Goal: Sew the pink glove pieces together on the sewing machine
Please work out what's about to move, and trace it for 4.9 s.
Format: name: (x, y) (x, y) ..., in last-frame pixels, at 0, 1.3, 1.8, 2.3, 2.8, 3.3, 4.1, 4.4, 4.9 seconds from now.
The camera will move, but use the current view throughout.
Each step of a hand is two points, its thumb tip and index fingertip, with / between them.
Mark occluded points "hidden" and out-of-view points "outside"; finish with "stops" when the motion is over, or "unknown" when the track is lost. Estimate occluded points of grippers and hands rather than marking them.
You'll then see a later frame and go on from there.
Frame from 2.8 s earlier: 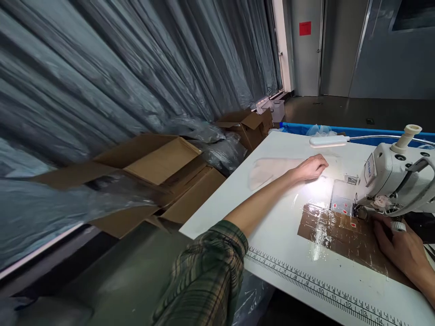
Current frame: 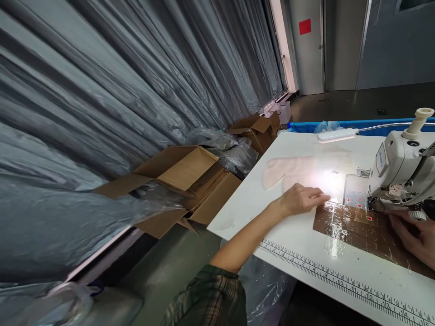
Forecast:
sheer pink fabric piece: (328, 193) (368, 228) (367, 226) (361, 232) (364, 235) (364, 238) (364, 235) (369, 239) (372, 236)
sheer pink fabric piece: hidden hidden hidden hidden hidden (333, 171) (337, 162) (331, 179) (341, 209)
left hand: (320, 194)/(328, 200) (359, 202)/(348, 205) (354, 194)/(343, 201) (364, 222)/(350, 217) (331, 178)/(333, 176) (335, 170)/(336, 160) (340, 150)/(346, 149) (327, 169)/(334, 166) (346, 195)/(346, 199)

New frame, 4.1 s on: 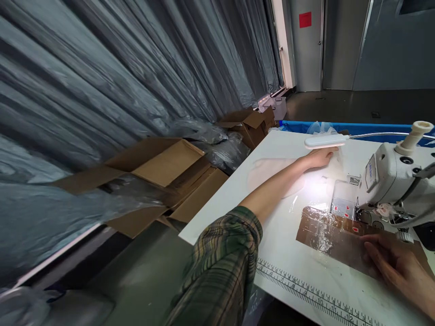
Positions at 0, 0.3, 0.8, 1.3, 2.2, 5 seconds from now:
sheer pink fabric piece: (349, 249) (354, 253) (357, 253) (357, 287) (339, 266) (361, 235)
sheer pink fabric piece: (328, 167) (320, 186) (328, 222) (350, 278) (337, 259) hidden
left hand: (332, 155)/(338, 154) (317, 175)/(324, 172) (334, 206)/(333, 210) (369, 263)/(369, 272) (351, 259)/(360, 231) (350, 197)/(349, 199)
right hand: (364, 243)/(359, 244) (371, 239)/(363, 237) (385, 236)/(374, 243) (372, 296)/(358, 276) (358, 268)/(343, 242) (385, 257)/(387, 243)

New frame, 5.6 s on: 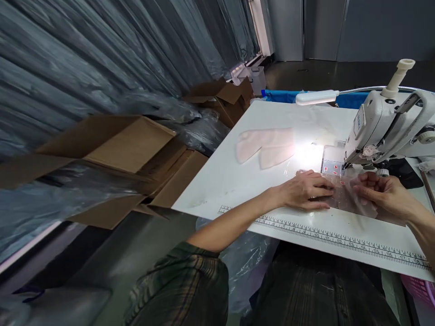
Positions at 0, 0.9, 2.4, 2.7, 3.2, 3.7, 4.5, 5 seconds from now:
sheer pink fabric piece: (345, 193) (326, 188) (327, 189) (326, 187) (332, 190) stops
left hand: (328, 205)/(331, 198) (320, 181)/(315, 163) (318, 180)/(316, 166) (320, 167)/(317, 162) (339, 178)/(339, 173) (337, 183)/(340, 170) (337, 185)/(342, 172) (339, 188)/(336, 179)

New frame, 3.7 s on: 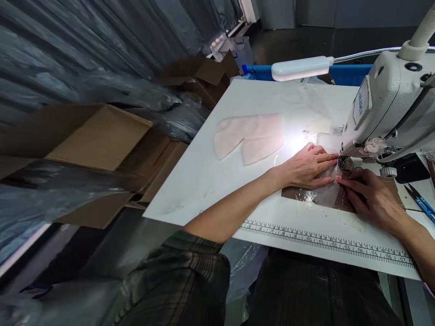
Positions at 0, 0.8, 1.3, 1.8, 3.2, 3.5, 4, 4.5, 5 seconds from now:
sheer pink fabric piece: (327, 187) (328, 186) (329, 186) (331, 186) (333, 167) (332, 165) stops
left hand: (333, 179)/(337, 162) (333, 182)/(339, 164) (336, 184)/(332, 173) (332, 192)/(333, 182) (337, 178)/(332, 172) (328, 185)/(333, 186) (331, 177)/(329, 183) (333, 179)/(332, 184) (333, 180)/(331, 183)
right hand: (348, 188)/(335, 182) (348, 189)/(335, 184) (349, 188)/(335, 184) (348, 188)/(336, 182) (359, 177)/(347, 172) (358, 177)/(347, 171) (353, 181)/(343, 175) (351, 187)/(338, 183) (350, 192)/(336, 188)

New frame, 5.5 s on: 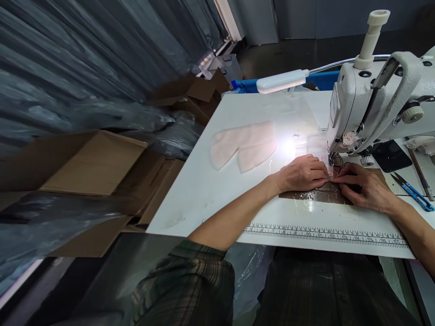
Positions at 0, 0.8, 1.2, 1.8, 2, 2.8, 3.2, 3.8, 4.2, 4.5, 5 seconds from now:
sheer pink fabric piece: (322, 160) (320, 156) (319, 150) (316, 147) (316, 146) (313, 145) (311, 141) (311, 137) (312, 131) (308, 125) (311, 145)
left hand: (327, 178)/(324, 181) (327, 184)/(322, 184) (322, 183)/(327, 180) (323, 179)/(325, 171) (323, 178)/(325, 169) (323, 175)/(324, 164) (323, 172)/(327, 160) (308, 150)/(314, 153) (308, 121)/(312, 124) (297, 114)/(296, 121) (317, 150)/(316, 149)
right hand: (341, 183)/(329, 180) (341, 181)/(327, 174) (338, 178)/(328, 168) (337, 179)/(327, 170) (341, 177)/(330, 170) (348, 156)/(347, 168) (347, 163)/(351, 174) (347, 170)/(341, 170) (347, 171)/(341, 172) (347, 170)/(345, 175) (347, 169)/(341, 168)

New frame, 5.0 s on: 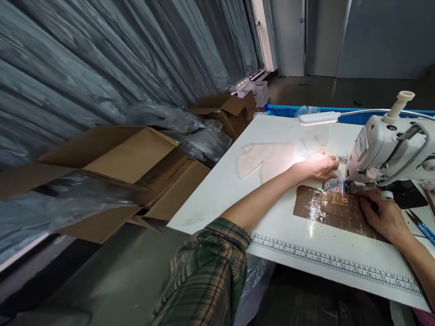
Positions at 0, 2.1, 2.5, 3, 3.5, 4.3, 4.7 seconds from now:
sheer pink fabric piece: (329, 169) (327, 179) (335, 180) stops
red-handled scissors: hidden outside outside (371, 210) (368, 206) (371, 208) (367, 207)
left hand: (334, 175)/(333, 174) (342, 192)/(341, 177) (344, 194)/(347, 178) (341, 191)/(346, 175) (342, 190)/(346, 172) stops
right hand: (362, 199)/(355, 196) outside outside (361, 210)/(373, 210) (355, 205)/(366, 202) (355, 206)/(369, 210) (354, 207)/(361, 194)

